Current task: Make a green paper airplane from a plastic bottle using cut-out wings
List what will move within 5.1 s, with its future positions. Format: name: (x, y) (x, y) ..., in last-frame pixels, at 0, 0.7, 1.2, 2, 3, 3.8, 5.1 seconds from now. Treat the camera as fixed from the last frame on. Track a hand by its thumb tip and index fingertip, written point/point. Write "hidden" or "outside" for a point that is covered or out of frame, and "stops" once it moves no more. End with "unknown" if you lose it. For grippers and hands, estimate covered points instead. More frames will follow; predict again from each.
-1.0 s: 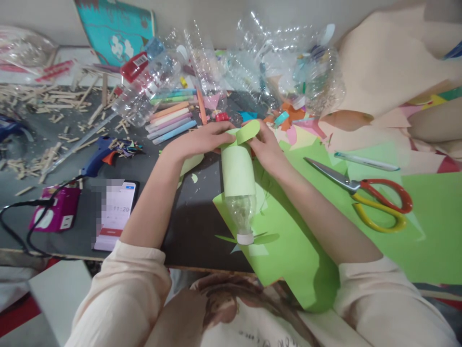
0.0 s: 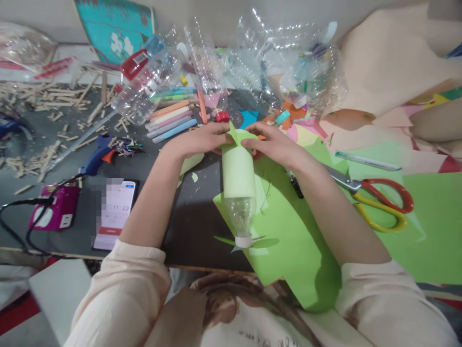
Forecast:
plastic bottle airplane body with green paper wrap and tail: (239, 184) (239, 184) (240, 184) (241, 166) stops
left hand: (237, 141)/(241, 143) (239, 140)/(245, 140) (239, 142)/(246, 142) (234, 123)/(239, 117) (232, 132)/(237, 119) (232, 133)/(237, 118) (229, 143)/(237, 117)
right hand: (238, 142)/(244, 138) (239, 143)/(244, 139) (238, 141)/(243, 142) (246, 123)/(248, 111) (267, 188)/(264, 193) (264, 187)/(264, 199) (234, 208)/(238, 153)

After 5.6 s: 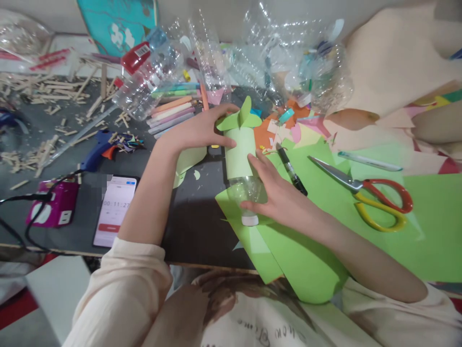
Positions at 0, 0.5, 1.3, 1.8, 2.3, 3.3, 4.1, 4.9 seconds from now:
plastic bottle airplane body with green paper wrap and tail: (242, 166) (240, 144) (239, 140) (240, 141) (243, 172) stops
left hand: (235, 147)/(243, 116) (238, 102)/(233, 78) (234, 95)/(229, 79) (234, 97)/(230, 81) (240, 118)/(246, 116) (240, 126)/(252, 123) (209, 94)/(219, 92) (171, 152)/(171, 139)
right hand: (238, 203)/(243, 155) (246, 188)/(254, 133) (247, 187)/(255, 130) (248, 187)/(255, 133) (239, 213)/(253, 147) (236, 213)/(244, 156) (239, 210)/(246, 153) (265, 204)/(262, 171)

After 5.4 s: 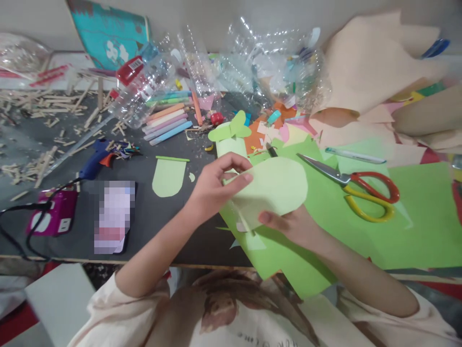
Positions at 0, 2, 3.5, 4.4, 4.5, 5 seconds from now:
long light green paper wing: (271, 190) (279, 166) (271, 164) stops
blue hot glue gun: (100, 155) hidden (198, 166) stops
right hand: (249, 212)/(241, 191) (260, 173)/(252, 164) (259, 172)/(251, 188) stops

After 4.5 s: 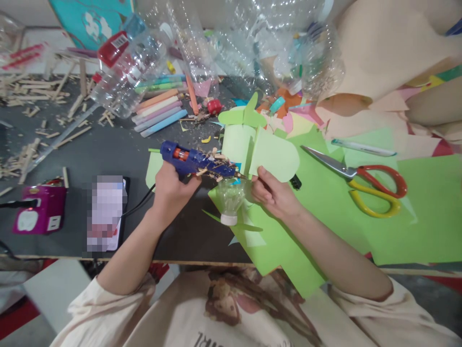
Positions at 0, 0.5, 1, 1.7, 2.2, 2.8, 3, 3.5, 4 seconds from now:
long light green paper wing: (274, 157) (272, 157) (271, 158) (268, 162) (269, 162) (268, 163) stops
blue hot glue gun: (193, 160) (193, 159) (192, 158) (190, 157) (189, 155) (187, 155) (186, 154) (182, 152) (181, 151)
left hand: (193, 173)/(185, 167) (193, 173)/(184, 165) (192, 172)/(183, 162) (190, 171)/(182, 162) (189, 171)/(181, 158) (188, 169)/(179, 158) (187, 168)/(178, 158) (185, 167)/(176, 154) (184, 166)/(175, 154)
right hand: (260, 167)/(250, 184) (258, 169)/(250, 187) (256, 171)/(249, 190) (254, 174)/(248, 195) (253, 175)/(248, 195) (252, 177)/(262, 202) (252, 178)/(263, 201) (251, 179)/(259, 202) (251, 180)/(264, 203)

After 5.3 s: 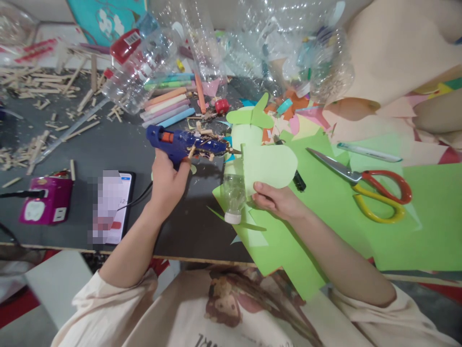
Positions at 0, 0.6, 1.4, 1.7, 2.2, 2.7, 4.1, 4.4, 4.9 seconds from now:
long light green paper wing: (269, 168) (267, 169) (266, 170) (265, 170) (265, 168) (276, 162) (286, 161) (284, 158) (280, 154)
blue hot glue gun: (181, 144) (178, 143) (175, 142) (175, 141) (152, 137) (91, 138) stops
left hand: (187, 158)/(176, 142) (184, 156)/(175, 143) (183, 155)/(177, 145) (182, 155)/(174, 143) (156, 158)/(144, 142) (109, 150)/(84, 150) (230, 182)/(232, 157) (229, 182)/(228, 156) (230, 182)/(227, 156)
right hand: (255, 181)/(272, 206) (253, 183)/(272, 208) (252, 184)/(272, 209) (252, 186)/(269, 208) (255, 185)/(269, 203) (269, 182)/(264, 184) (265, 173)/(261, 159) (262, 170)/(259, 163) (259, 168)/(257, 168)

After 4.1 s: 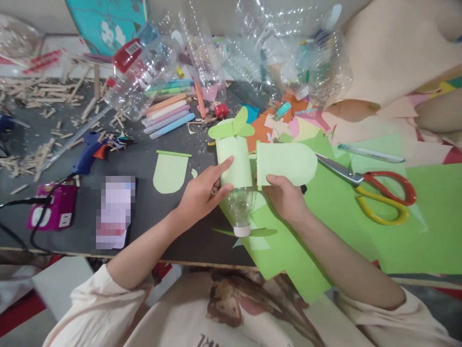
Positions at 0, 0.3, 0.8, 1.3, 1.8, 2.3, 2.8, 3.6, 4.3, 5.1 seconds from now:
long light green paper wing: (286, 164) (284, 161) (280, 157) (280, 158) (279, 159) stops
right hand: (265, 176)/(261, 163) (262, 174)/(259, 166) (259, 172)/(258, 171) (257, 173)/(254, 176) (256, 173)/(253, 178) (256, 173)/(253, 178) (255, 174)/(252, 180) (254, 180)/(254, 178) (251, 182)/(247, 161) (250, 185)/(248, 156)

